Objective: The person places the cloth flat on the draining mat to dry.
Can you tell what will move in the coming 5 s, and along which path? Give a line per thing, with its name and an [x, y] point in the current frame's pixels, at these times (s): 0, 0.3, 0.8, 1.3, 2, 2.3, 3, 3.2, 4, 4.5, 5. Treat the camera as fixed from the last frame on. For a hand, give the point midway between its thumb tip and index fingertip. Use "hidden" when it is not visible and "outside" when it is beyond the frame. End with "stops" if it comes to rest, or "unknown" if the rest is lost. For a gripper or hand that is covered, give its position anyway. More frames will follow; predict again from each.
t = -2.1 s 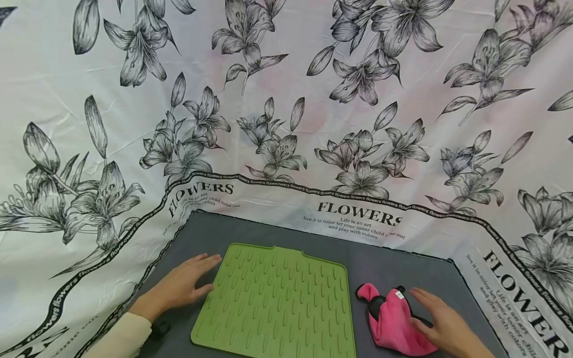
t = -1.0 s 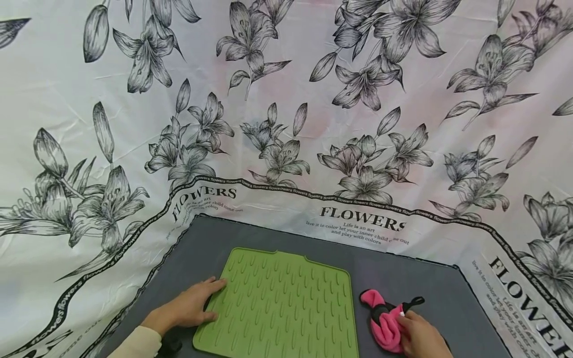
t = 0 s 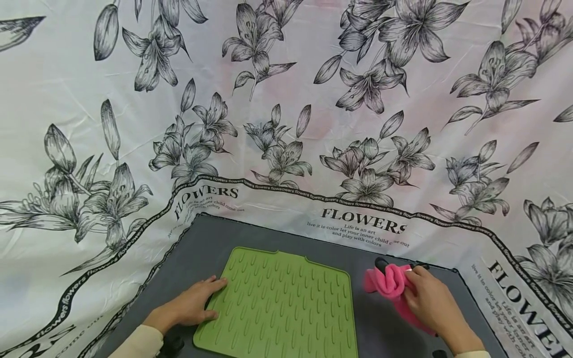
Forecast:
pink cloth with black trim: [394, 288] [380, 276] [354, 268] [328, 272] [297, 290] [288, 297] [285, 302] stops
right hand: [406, 286] [392, 275] [367, 267] [341, 271] [312, 288] [303, 300] [297, 302] [300, 297] [308, 305] stops

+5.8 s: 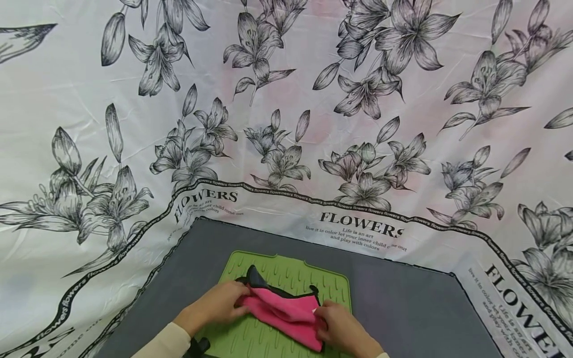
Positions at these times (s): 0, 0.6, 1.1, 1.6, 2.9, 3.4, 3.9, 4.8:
pink cloth with black trim: [283, 309] [283, 310] [282, 309] [283, 312] [283, 297] stops
left hand: [257, 300] [254, 287] [260, 275] [257, 297] [264, 266] [263, 284] [253, 288] [254, 308]
right hand: [323, 324] [324, 306] [315, 308] [312, 310] unknown

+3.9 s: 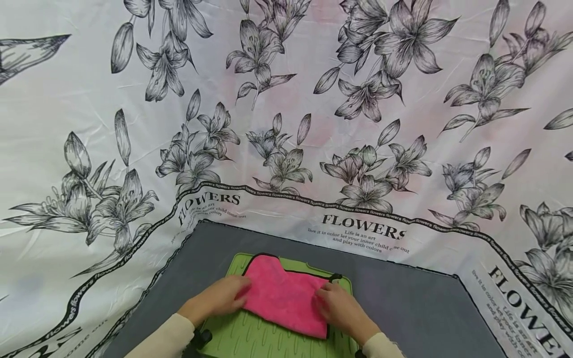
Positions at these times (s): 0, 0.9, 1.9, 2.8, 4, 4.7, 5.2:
pink cloth with black trim: [285, 297] [284, 296] [286, 292] [283, 298] [285, 295] [281, 308] [280, 308]
left hand: [256, 290] [257, 309] [260, 288] [258, 297] [256, 302] [251, 329] [253, 313]
right hand: [320, 298] [310, 331] [320, 307] [318, 312] [320, 319] [312, 345] [312, 338]

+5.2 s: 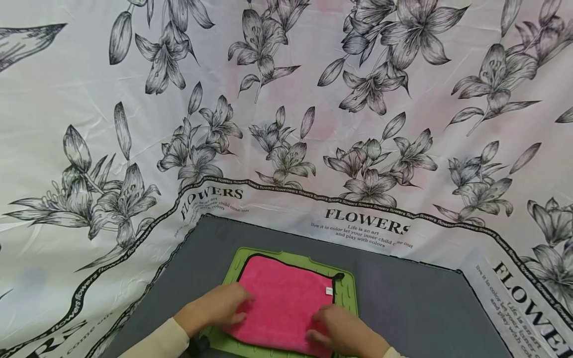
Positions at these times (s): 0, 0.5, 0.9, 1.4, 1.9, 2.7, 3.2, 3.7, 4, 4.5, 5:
left hand: [256, 308] [256, 281] [258, 269] [258, 273] [259, 273] [263, 274] [261, 273] [258, 277] [254, 282] [246, 307] [243, 328]
right hand: [314, 333] [326, 297] [332, 287] [330, 285] [328, 283] [329, 278] [329, 278] [329, 283] [329, 292] [326, 313] [318, 343]

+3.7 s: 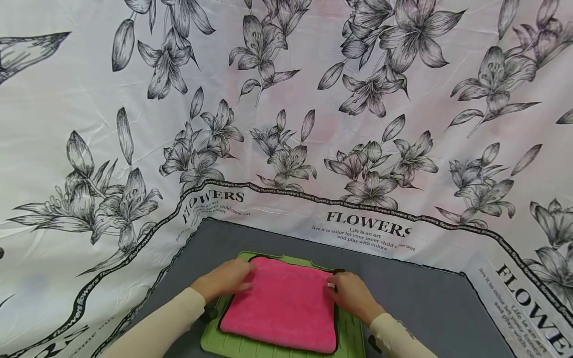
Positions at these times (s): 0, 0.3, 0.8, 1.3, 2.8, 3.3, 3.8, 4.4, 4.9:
left hand: [259, 281] [255, 286] [248, 311] [244, 332] [243, 329] [238, 328] [234, 343] [241, 333] [238, 348]
right hand: [330, 286] [331, 296] [328, 316] [320, 347] [327, 340] [327, 343] outside [324, 350] outside

